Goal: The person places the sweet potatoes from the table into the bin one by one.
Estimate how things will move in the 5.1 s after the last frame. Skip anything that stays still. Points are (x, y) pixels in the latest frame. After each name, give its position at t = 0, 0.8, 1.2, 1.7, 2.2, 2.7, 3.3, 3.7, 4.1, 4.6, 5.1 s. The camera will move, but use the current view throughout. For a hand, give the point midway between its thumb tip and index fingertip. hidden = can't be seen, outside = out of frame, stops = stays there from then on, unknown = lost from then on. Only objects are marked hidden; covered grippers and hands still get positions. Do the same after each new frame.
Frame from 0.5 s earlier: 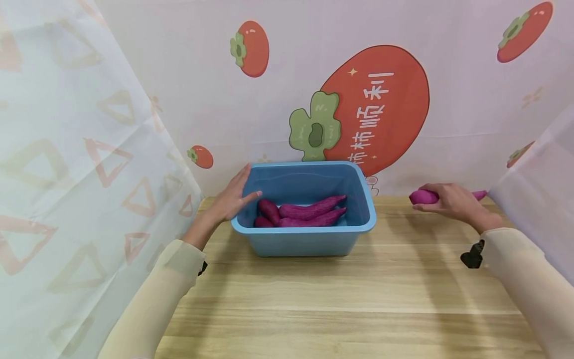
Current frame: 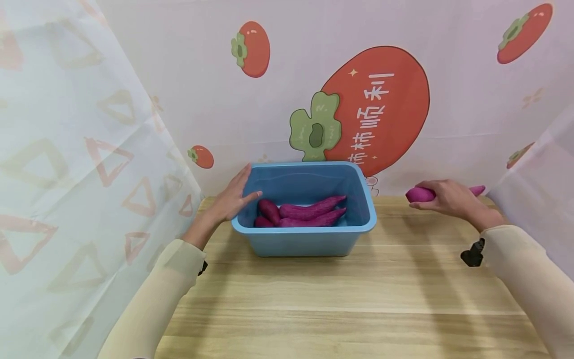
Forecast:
long purple sweet potato: (443, 194) (438, 187) (434, 182) (428, 178) (419, 175) (411, 172) (401, 169) (393, 165) (385, 164) (372, 166) (361, 169)
right hand: (416, 201) (409, 195) (405, 190) (399, 187) (389, 184) (379, 181) (368, 178) (363, 178) (355, 178) (343, 182) (331, 184)

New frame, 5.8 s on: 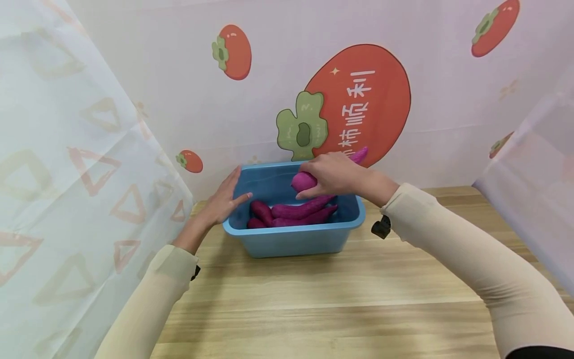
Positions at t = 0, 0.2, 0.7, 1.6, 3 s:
long purple sweet potato: (328, 173) (324, 173) (316, 175) (300, 207) (300, 207)
right hand: (300, 190) (296, 191) (288, 193) (280, 181) unknown

